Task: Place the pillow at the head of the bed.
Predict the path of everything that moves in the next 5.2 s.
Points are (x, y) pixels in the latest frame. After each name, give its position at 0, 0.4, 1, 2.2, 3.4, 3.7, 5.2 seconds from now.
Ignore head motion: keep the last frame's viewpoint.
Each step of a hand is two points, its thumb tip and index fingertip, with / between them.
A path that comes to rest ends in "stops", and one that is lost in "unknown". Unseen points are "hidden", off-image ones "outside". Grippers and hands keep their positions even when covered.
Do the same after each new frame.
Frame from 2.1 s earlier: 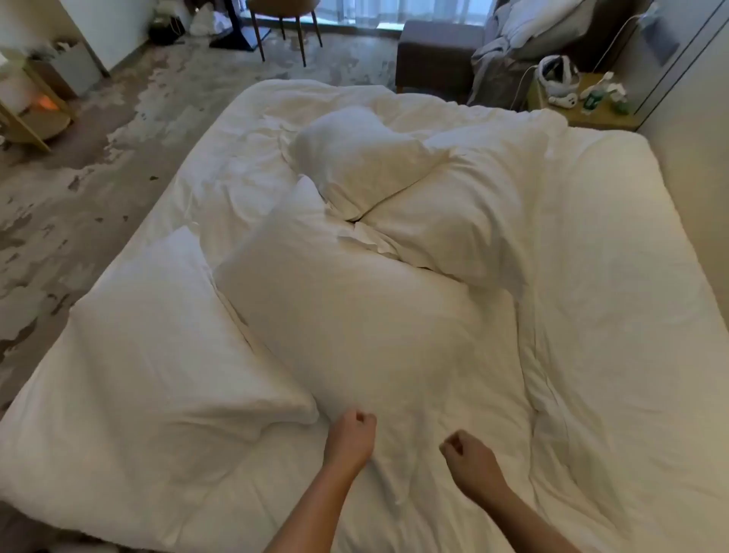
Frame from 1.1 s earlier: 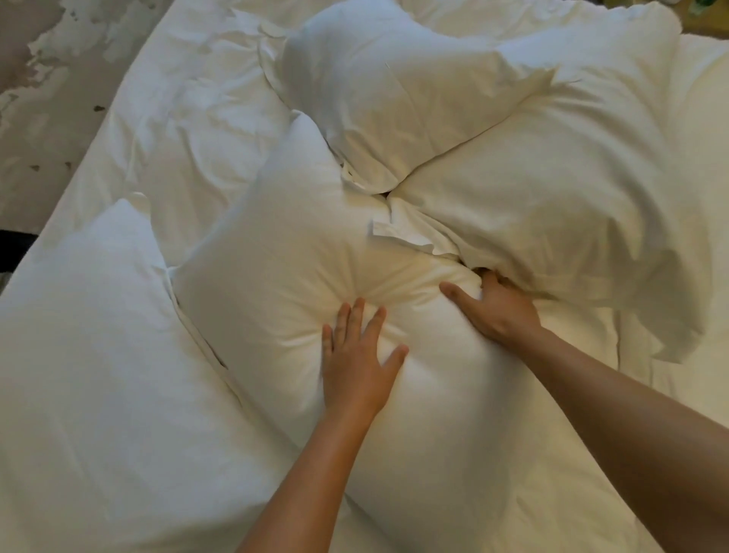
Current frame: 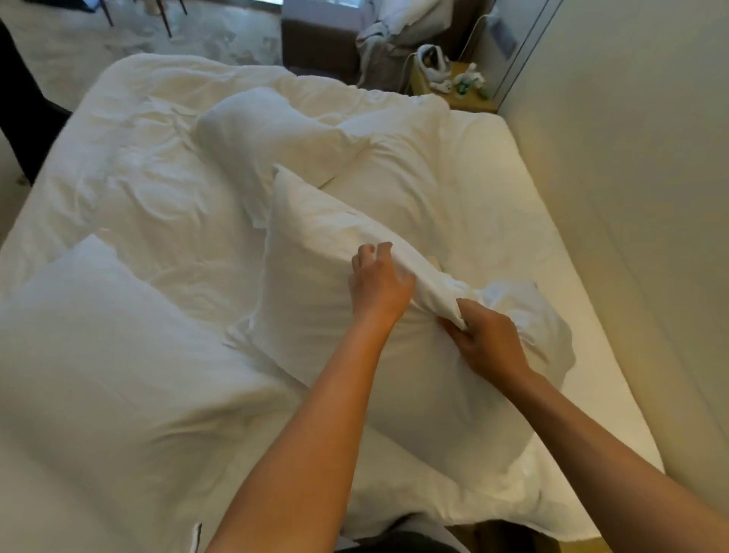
white pillow: (399, 348) (536, 400) (557, 430) (536, 424) (529, 427) (536, 424) outside
left hand: (406, 274)/(388, 247) (530, 319)/(508, 307) (525, 382)/(502, 369) (504, 344)/(496, 344) (474, 330)/(457, 341) (497, 319)/(482, 327) (708, 345)/(692, 356)
right hand: (446, 316)/(458, 325) (561, 385)/(570, 388) (570, 405)/(566, 372) (610, 428)/(609, 435) (609, 428)/(625, 439) (612, 425)/(610, 431) outside

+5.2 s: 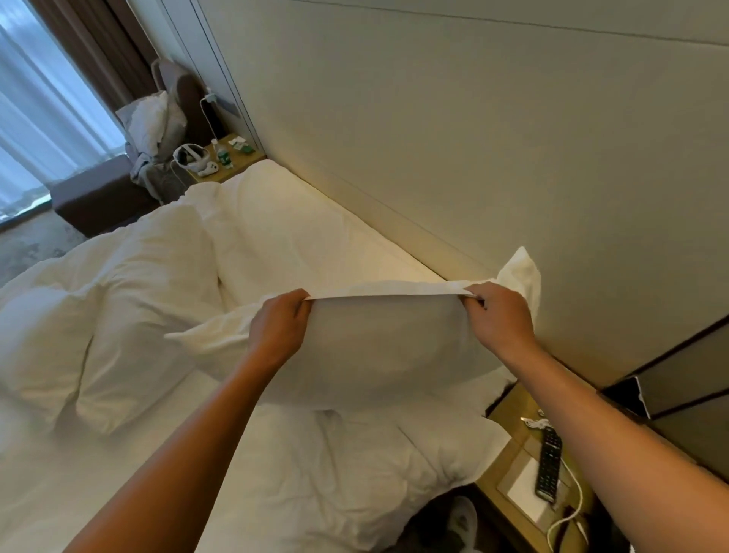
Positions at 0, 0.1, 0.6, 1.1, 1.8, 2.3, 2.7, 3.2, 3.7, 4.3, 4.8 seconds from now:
white pillow: (376, 342) (388, 341) (381, 330) (366, 307) (402, 252) (403, 267) (403, 268) (384, 259) (371, 268) (382, 249) (421, 233)
left hand: (304, 297)/(307, 311) (320, 297)/(323, 311) (302, 316)/(302, 332) (292, 263)/(299, 272) (349, 182)/(353, 191) (358, 215)/(361, 224) (352, 224)/(354, 235) (327, 190)/(331, 200) (321, 190)/(326, 201) (344, 166)/(349, 176) (384, 182)/(383, 175)
right hand: (467, 288)/(457, 291) (476, 291)/(468, 295) (458, 279)/(452, 285) (449, 248)/(441, 256) (502, 220)/(491, 234) (487, 237)/(481, 252) (486, 237)/(487, 253) (459, 226)/(459, 248) (439, 229)/(438, 249) (453, 204)/(449, 220) (472, 205)/(475, 199)

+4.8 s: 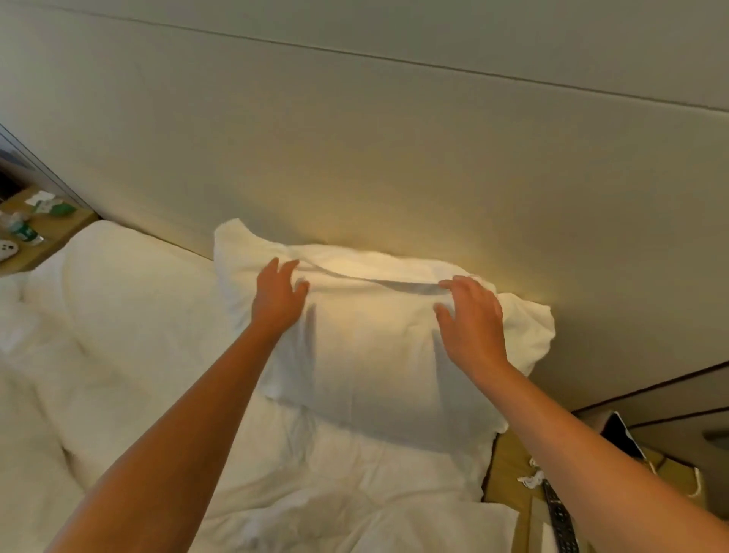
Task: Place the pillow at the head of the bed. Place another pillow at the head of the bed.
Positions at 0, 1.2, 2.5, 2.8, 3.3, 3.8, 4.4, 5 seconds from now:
white pillow: (378, 348) (378, 366) stops
left hand: (303, 279)/(295, 265) outside unknown
right hand: (440, 304)/(439, 292) outside/(422, 527) outside outside outside unknown

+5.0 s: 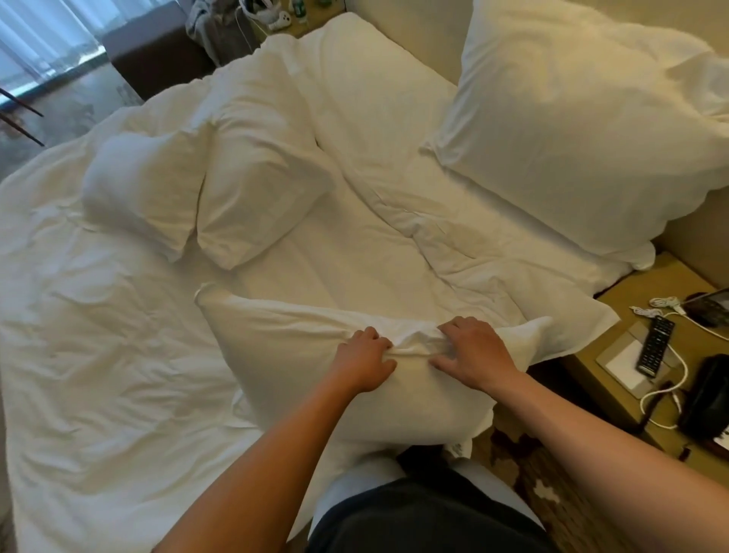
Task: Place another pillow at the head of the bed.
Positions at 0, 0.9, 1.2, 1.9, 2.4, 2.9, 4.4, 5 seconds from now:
white pillow: (359, 376) (339, 392) (337, 393) (340, 393) (331, 387) (328, 386) (539, 229) (539, 227)
left hand: (394, 361)/(388, 344) (344, 343)/(336, 355) (343, 334)/(337, 346) (331, 339)/(333, 335) (304, 323)/(305, 331) (289, 330)/(286, 344) (468, 202)/(467, 215) (454, 209)/(451, 210)
right hand: (430, 359)/(439, 332) (432, 367)/(435, 370) (431, 349)/(431, 349) (428, 353)/(431, 368) (423, 352)/(431, 372) (423, 344)/(429, 361) (606, 212)/(605, 221) (591, 217)/(591, 226)

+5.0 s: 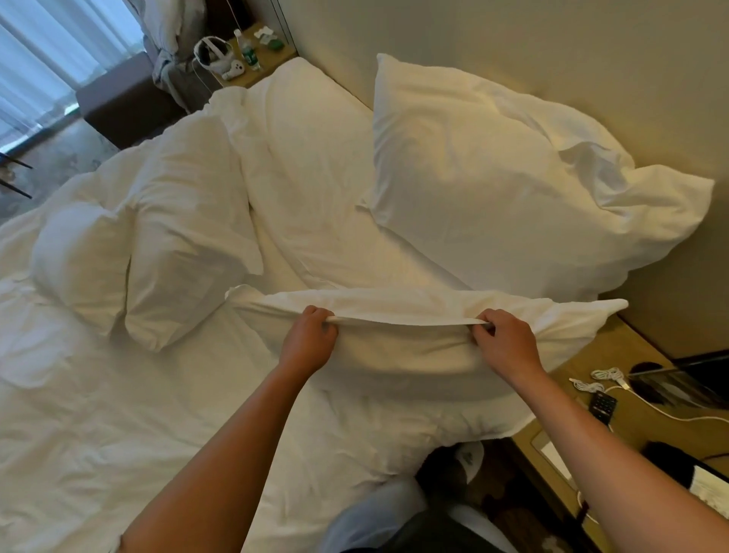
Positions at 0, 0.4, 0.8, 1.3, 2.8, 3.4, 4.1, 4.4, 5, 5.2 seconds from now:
white pillow: (416, 342) (417, 340) (405, 341) (436, 277) (438, 276) (453, 257) (446, 262) (440, 260) (429, 258) (425, 260)
left hand: (329, 322)/(333, 318) (314, 312)/(320, 313) (304, 285)/(309, 296) (342, 182)/(352, 189) (385, 244)/(349, 243) (415, 197)/(388, 204) (419, 231)/(389, 226) (425, 242)/(395, 233) (455, 272)/(429, 269) (441, 282)/(432, 286)
right hand: (475, 327)/(475, 337) (475, 333)/(474, 347) (480, 310)/(471, 324) (536, 267)/(520, 284) (412, 225)/(447, 208) (448, 167)/(460, 178) (440, 191)/(450, 187) (463, 232)/(483, 217) (494, 267)/(503, 248) (492, 278)/(498, 250)

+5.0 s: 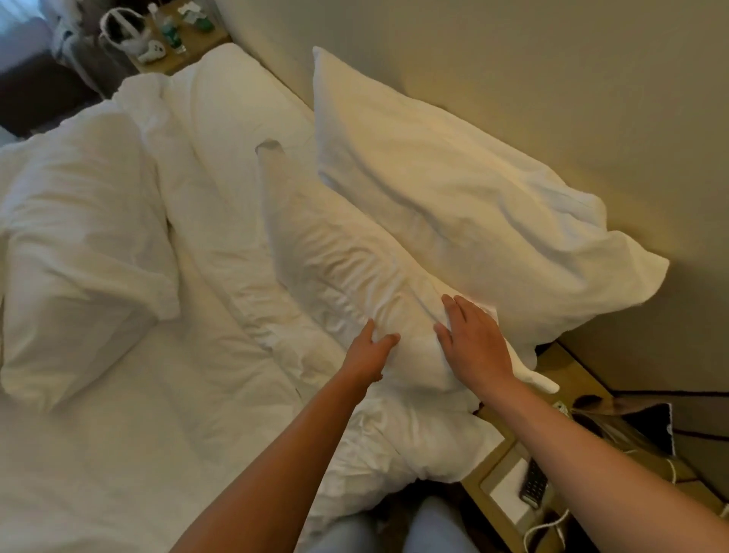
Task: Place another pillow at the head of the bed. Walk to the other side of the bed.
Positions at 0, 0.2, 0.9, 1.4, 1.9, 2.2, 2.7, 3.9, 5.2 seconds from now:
left hand: (396, 331)/(369, 320) (380, 348)/(371, 344) outside outside outside unknown
right hand: (439, 325)/(449, 300) (436, 338)/(443, 304) outside outside outside outside outside outside outside

